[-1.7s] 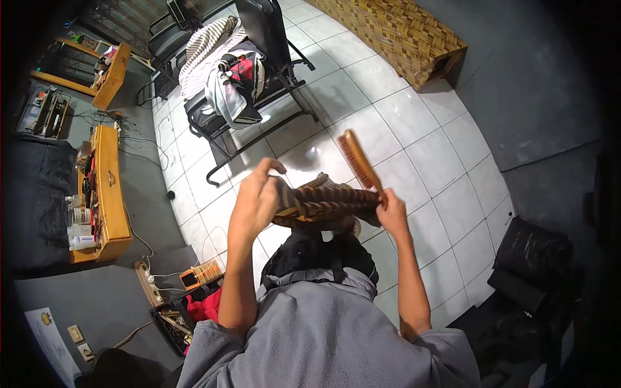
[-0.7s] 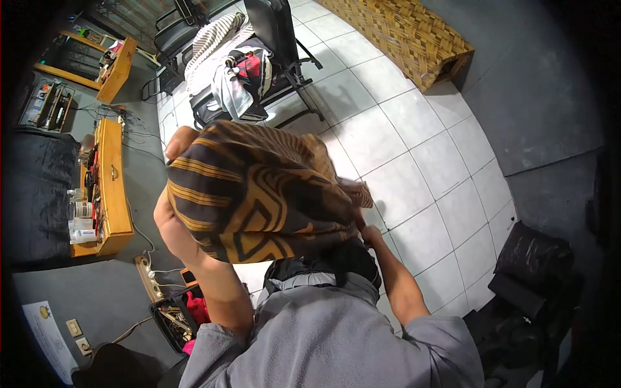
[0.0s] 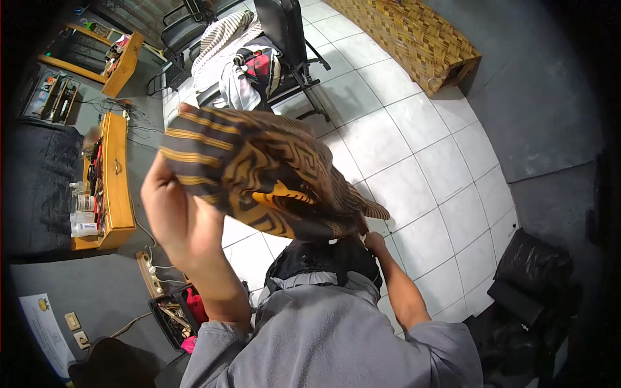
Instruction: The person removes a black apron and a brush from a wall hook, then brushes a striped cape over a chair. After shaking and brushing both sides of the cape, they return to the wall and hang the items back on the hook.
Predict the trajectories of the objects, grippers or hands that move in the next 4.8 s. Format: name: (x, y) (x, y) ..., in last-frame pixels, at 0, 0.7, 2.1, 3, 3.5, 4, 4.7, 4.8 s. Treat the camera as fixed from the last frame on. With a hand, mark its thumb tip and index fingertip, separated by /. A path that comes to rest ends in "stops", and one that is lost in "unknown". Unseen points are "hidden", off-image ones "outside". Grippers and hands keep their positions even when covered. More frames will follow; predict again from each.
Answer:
brown and gold striped cape: (277, 179) (327, 199) (208, 225) (202, 218) (149, 216) (162, 242) (203, 219) (180, 219)
wooden hand brush: (360, 221) (375, 136) hidden (339, 219) (339, 253) (259, 228) (275, 191) (287, 210)
left hand: (167, 144)/(184, 106) (315, 181)/(323, 181) (133, 206)/(129, 188) (179, 171)/(178, 156) (117, 174)/(120, 160) (153, 215)/(162, 210) (187, 169)/(195, 165) (156, 160)/(170, 154)
right hand: (359, 239)/(365, 233) (341, 194)/(346, 187) (349, 228)/(355, 232) (333, 239)/(325, 243) (341, 257)/(349, 264) (262, 236)/(263, 234) (269, 234)/(267, 230) (288, 233)/(289, 236)

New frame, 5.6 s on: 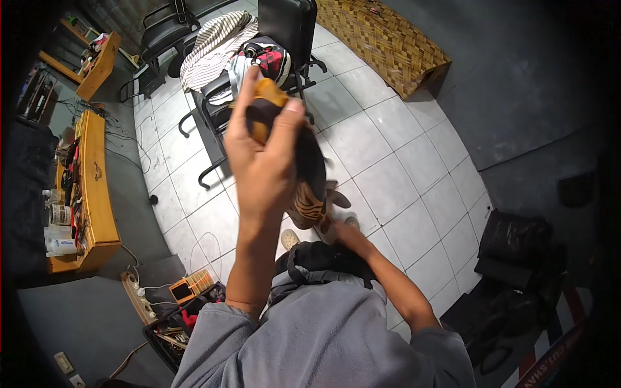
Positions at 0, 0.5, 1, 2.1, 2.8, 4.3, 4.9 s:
brown and gold striped cape: (306, 165) (323, 174) (322, 191) (297, 181) (297, 158) (296, 228) (262, 234)
wooden hand brush: (325, 223) (353, 144) (375, 215) (355, 215) (368, 203) (349, 162) (302, 185)
left hand: (298, 103)/(262, 75) (299, 110)/(259, 93) (288, 154)/(296, 138) (221, 100)/(240, 109) (221, 115)/(253, 110) (256, 240)/(244, 221) (300, 268)/(294, 265)
right hand: (336, 232)/(336, 221) (356, 191)/(348, 197) (376, 234)/(376, 235) (362, 227)/(364, 232) (365, 220)/(366, 223) (343, 221)/(357, 212) (305, 234)/(324, 227)

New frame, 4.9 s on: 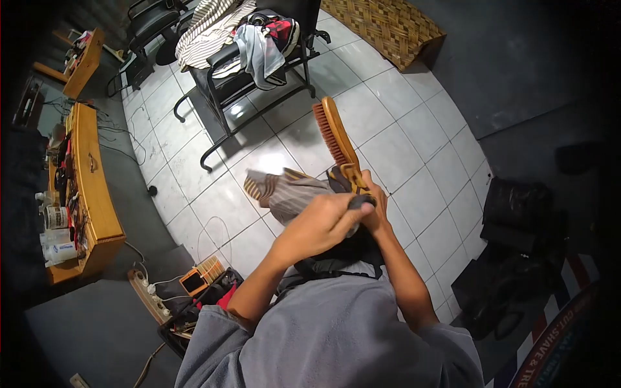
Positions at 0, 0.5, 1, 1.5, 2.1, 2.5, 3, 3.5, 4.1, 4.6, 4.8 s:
brown and gold striped cape: (306, 191) (341, 195) (353, 182) (358, 145) (399, 137) (365, 149) (401, 145) (364, 165) (419, 127) (362, 180) (394, 165)
wooden hand brush: (338, 141) (364, 157) (391, 130) (401, 159) (469, 82) (391, 187) (485, 105) (392, 209) (523, 161) (401, 188) (464, 123)
left hand: (368, 214)/(356, 215) (304, 234)/(299, 222) (298, 183)/(298, 172) (306, 190)/(307, 180) (336, 106)/(332, 93) (312, 194)/(316, 188) (342, 110)/(334, 95) (312, 214)/(308, 206) (367, 102)/(355, 84) (304, 209)/(301, 203) (335, 131)/(332, 111)
right hand: (345, 191)/(362, 183) (403, 186)/(401, 179) (411, 160)/(410, 156) (419, 177)/(419, 174) (466, 127)/(467, 122) (410, 210)/(409, 202) (470, 147)/(470, 141) (408, 227)/(407, 224) (485, 151)/(490, 140) (416, 216)/(415, 215) (462, 170)/(460, 162)

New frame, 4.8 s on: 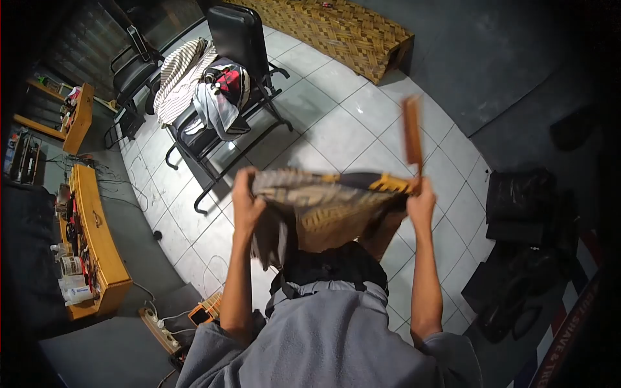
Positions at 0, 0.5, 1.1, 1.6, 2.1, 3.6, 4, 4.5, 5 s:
brown and gold striped cape: (328, 209) (323, 212) (338, 218) (365, 222) (348, 223) (284, 214) (405, 162) (380, 173) (389, 167)
wooden hand brush: (414, 141) (437, 165) (459, 195) (448, 126) (331, 156) (382, 234) (388, 154) (392, 206) (350, 207)
left hand: (263, 189)/(255, 172) (276, 271)/(277, 260) (247, 221)/(236, 216) (324, 235)/(322, 228) (331, 223)/(340, 210) (159, 208)/(154, 199) (390, 131)/(363, 125) (312, 135)/(303, 125) (336, 147)/(309, 126)
right hand: (419, 194)/(415, 186) (384, 256)/(382, 251) (440, 234)/(448, 230) (429, 176)/(422, 173) (352, 200)/(366, 191) (389, 239)/(391, 243) (393, 200)/(382, 204) (392, 214)/(390, 224) (371, 227)/(372, 225)

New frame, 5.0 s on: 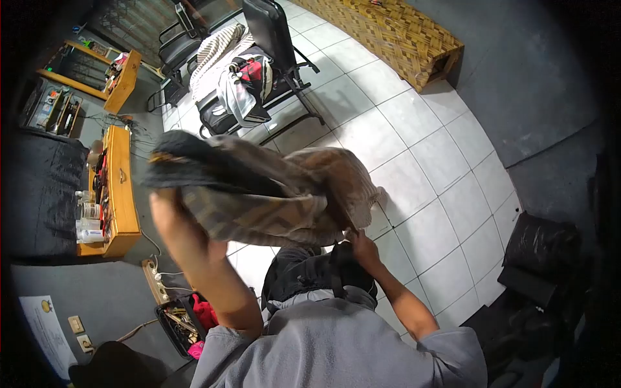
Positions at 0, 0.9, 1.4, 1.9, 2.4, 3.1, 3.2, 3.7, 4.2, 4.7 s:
brown and gold striped cape: (272, 194) (197, 218) (191, 203) (189, 210) (165, 207) (154, 207) (157, 207) (190, 204) (217, 223) (193, 212)
wooden hand brush: (340, 215) (350, 225) (346, 207) (337, 177) (329, 227) (313, 226) (336, 232) (262, 183) (308, 165) (349, 222)
left hand: (184, 176)/(186, 153) (146, 199)/(153, 182) (175, 184)/(178, 170) (153, 165)/(164, 158) (112, 176)/(117, 164) (108, 178)/(111, 167) (108, 180)/(115, 171) (160, 163)/(162, 160) (177, 171)/(164, 157) (147, 174)/(148, 150)
right hand: (355, 241)/(358, 238) (346, 242)/(351, 244) (297, 222)/(299, 219) (334, 205)/(325, 216) (334, 238)/(340, 240) (324, 234)/(332, 235) (343, 237)/(350, 241) (286, 228)/(290, 224) (311, 210)/(309, 216) (351, 239)/(355, 242)

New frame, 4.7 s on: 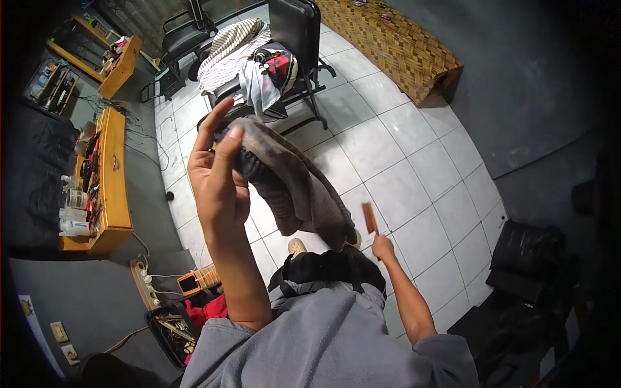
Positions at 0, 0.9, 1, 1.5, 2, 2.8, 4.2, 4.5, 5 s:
brown and gold striped cape: (296, 184) (311, 186) (323, 194) (306, 198) (293, 178) (270, 176) (306, 184) (294, 201) (285, 200)
wooden hand brush: (371, 220) (370, 183) (380, 153) (366, 249) (308, 185) (322, 219) (306, 208) (373, 235) (295, 219)
left hand: (238, 127)/(233, 100) (274, 158)/(283, 117) (289, 170)/(309, 133) (249, 161)/(256, 130) (225, 162)/(223, 157) (150, 181)/(149, 171) (258, 168)/(249, 138) (145, 182)/(156, 151) (108, 183)/(135, 168)
right hand: (373, 237)/(375, 240) (382, 220)/(377, 229) (384, 204)/(370, 212) (376, 259)/(377, 261) (337, 223)/(335, 218) (354, 242)/(354, 240) (339, 223)/(339, 221) (378, 239)/(380, 242) (329, 237)/(332, 236)

